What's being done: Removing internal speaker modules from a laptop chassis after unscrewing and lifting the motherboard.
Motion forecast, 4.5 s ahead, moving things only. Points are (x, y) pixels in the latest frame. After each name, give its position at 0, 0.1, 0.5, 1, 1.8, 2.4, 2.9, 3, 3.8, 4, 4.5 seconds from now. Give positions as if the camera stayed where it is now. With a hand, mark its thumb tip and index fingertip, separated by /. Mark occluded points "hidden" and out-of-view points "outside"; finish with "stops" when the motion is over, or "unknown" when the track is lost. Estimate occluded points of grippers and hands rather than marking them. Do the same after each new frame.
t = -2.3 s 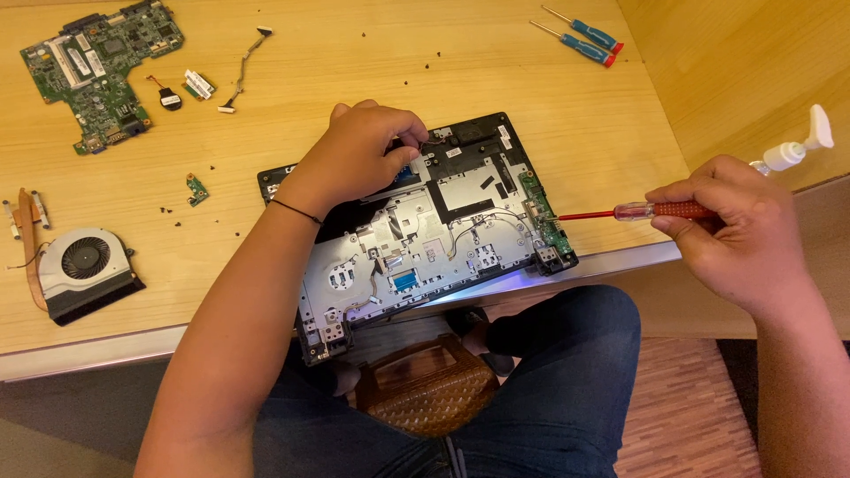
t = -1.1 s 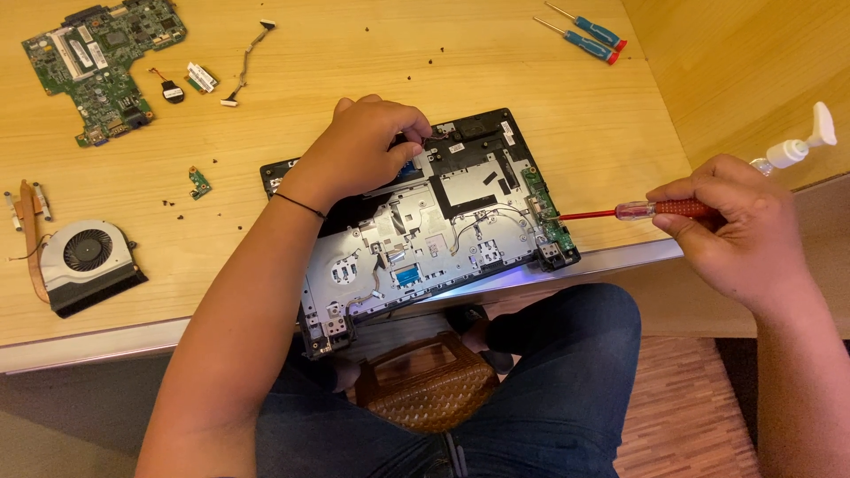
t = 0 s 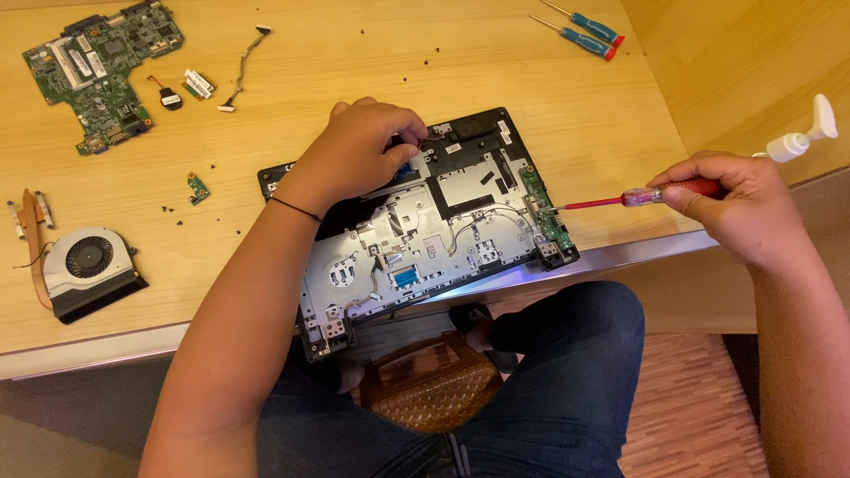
red-handled screwdriver: (647, 197) (642, 199) (639, 201) (643, 202) (605, 193) (593, 183) (595, 186) (593, 190) (594, 189) (592, 185) (598, 189)
left hand: (411, 148)/(423, 144) (411, 148)/(422, 144) (411, 149)/(423, 144) (411, 149)/(423, 144) (410, 150)/(422, 146) (411, 151)/(421, 145) (411, 151)/(423, 144) (412, 150)/(423, 145) (412, 150)/(422, 145) (411, 150)/(423, 144) (496, 168)/(515, 145)
right hand: (661, 194)/(656, 184) (657, 197)/(652, 188) (655, 200)/(650, 190) (658, 201)/(653, 192) (642, 188)/(608, 179) (584, 180)/(642, 173) (603, 202)/(608, 151) (612, 186)/(619, 177) (611, 185)/(632, 172) (608, 197)/(611, 127) (629, 203)/(602, 154)

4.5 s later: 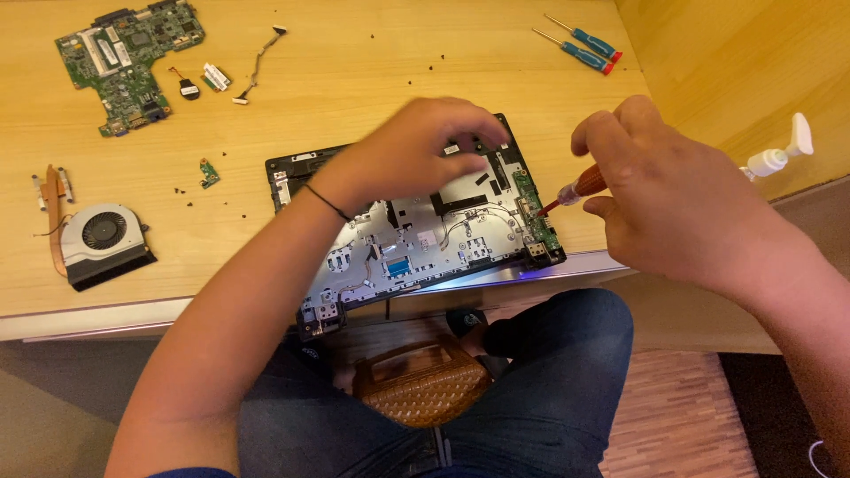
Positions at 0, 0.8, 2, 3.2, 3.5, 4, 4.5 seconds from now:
red-handled screwdriver: (579, 189) (588, 173) (578, 186) (581, 184) (571, 185) (600, 169) (513, 53)
left hand: (486, 165)/(505, 145) (580, 205)/(579, 192) (591, 212)/(577, 192) (193, 194)/(201, 183) (160, 242)/(169, 225) (138, 253)/(154, 225) (117, 155)/(104, 133)
right hand: (607, 203)/(583, 155) (594, 183)/(593, 158) (599, 163)/(591, 155) (593, 191)/(602, 167) (586, 182)/(594, 174) (610, 172)/(612, 145) (531, 44)/(541, 48)

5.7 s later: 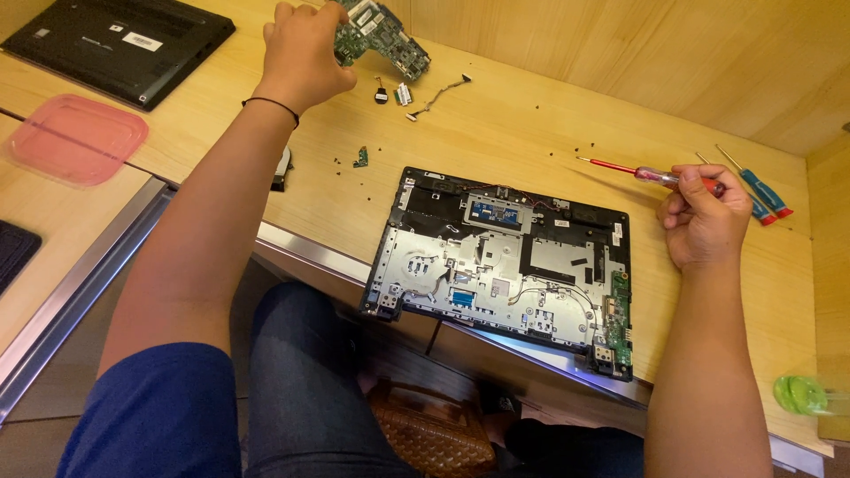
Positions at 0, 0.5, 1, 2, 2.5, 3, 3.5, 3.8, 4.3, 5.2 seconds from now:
red-handled screwdriver: (657, 177) (654, 173) (641, 167) (630, 178) stops
green laptop motherboard: (376, 36) (457, 52) (480, 206) (452, 209) (467, 212) (518, 180) (598, 177) (483, 236) (455, 237) (463, 234)
left hand: (346, 68)/(343, 22) (388, 84)/(424, 59) (410, 271)/(423, 255) (393, 294)/(393, 276) (430, 289)/(422, 259) (433, 290)/(424, 274) (432, 312)/(442, 309) (413, 320)/(418, 322) (414, 350)/(421, 347) (353, 263)/(362, 248)
right hand: (685, 168)/(691, 178) (685, 168)/(689, 176) (652, 187)/(655, 167) (632, 195)/(634, 180) (510, 277)/(515, 204) (554, 239)/(574, 176) (611, 260)/(644, 211) (488, 304)/(521, 262) (440, 291)/(485, 262) (445, 289)/(490, 261)

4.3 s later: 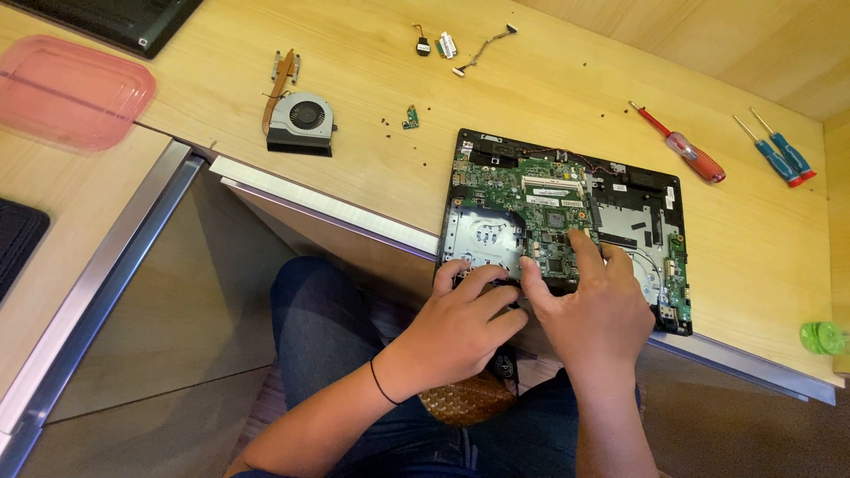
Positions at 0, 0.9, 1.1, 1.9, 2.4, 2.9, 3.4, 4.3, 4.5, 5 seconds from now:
left hand: (500, 321)/(516, 319) (432, 236)/(444, 221) (434, 236)/(447, 222) (448, 212)/(467, 182) (506, 267)/(519, 251) (511, 262)/(529, 240) (504, 284)/(530, 277) (470, 188)/(464, 166) (478, 187)/(467, 167) (488, 214)/(494, 192)
right hand: (526, 262)/(573, 233) (526, 259)/(574, 230) (512, 256)/(559, 231) (552, 269)/(557, 249) (553, 269)/(564, 253) (553, 270)/(564, 257) (548, 270)/(548, 263) (548, 277)/(550, 260) (552, 277)/(561, 253) (543, 270)/(545, 251)

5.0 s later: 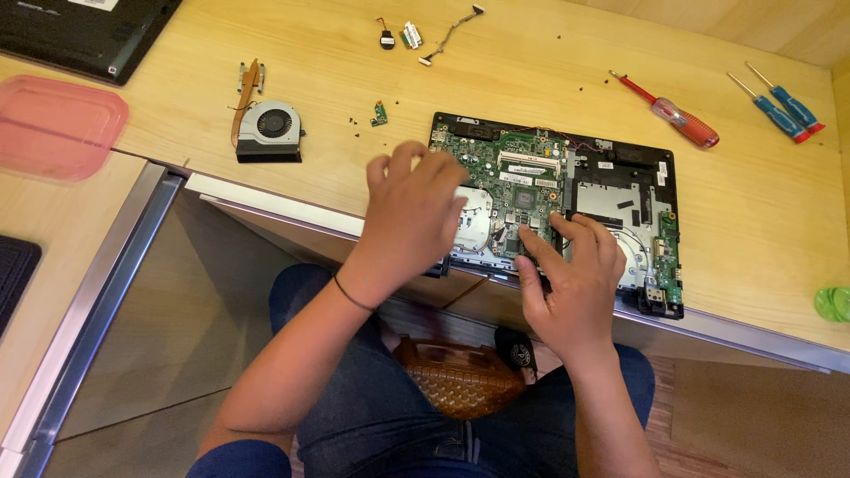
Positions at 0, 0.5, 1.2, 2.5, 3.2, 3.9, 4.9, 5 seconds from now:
left hand: (457, 203)/(461, 180) (482, 240)/(496, 220) (474, 238)/(483, 223) (483, 236)/(488, 231) (485, 238)/(493, 230) (487, 236)/(492, 228) (492, 241)/(501, 225) (501, 253)/(510, 230)
right hand: (521, 255)/(521, 236) (521, 257)/(522, 236) (519, 265)/(536, 228) (526, 263)/(527, 239) (527, 262)/(527, 238) (527, 262)/(528, 238) (530, 266)/(530, 238) (562, 246)/(559, 217)

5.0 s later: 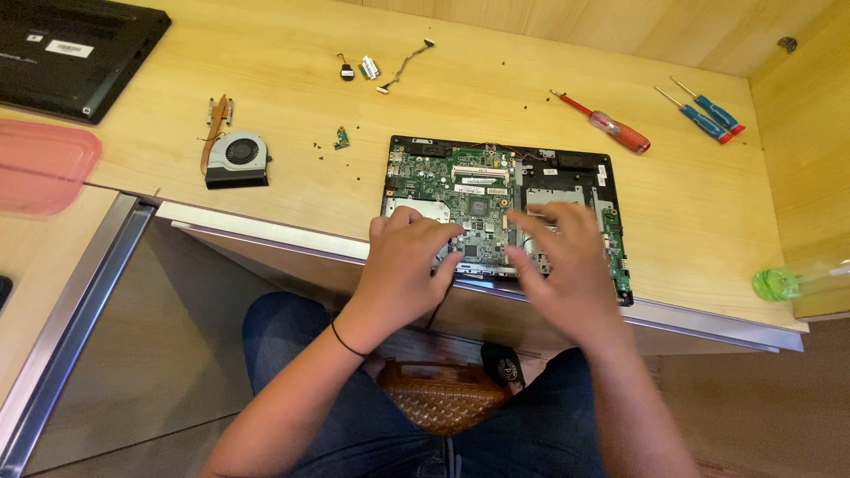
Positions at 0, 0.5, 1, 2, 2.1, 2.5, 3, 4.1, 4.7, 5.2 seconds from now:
red-handled screwdriver: (602, 122) (581, 119) (597, 106) (592, 115) (596, 115) stops
left hand: (456, 257)/(462, 234) (470, 278)/(464, 237) (468, 265)/(473, 239) (477, 275)/(470, 240) stops
right hand: (511, 246)/(506, 220) (588, 126)/(605, 102) (604, 115)/(610, 108) (598, 124)/(602, 109) (604, 123)/(608, 109) stops

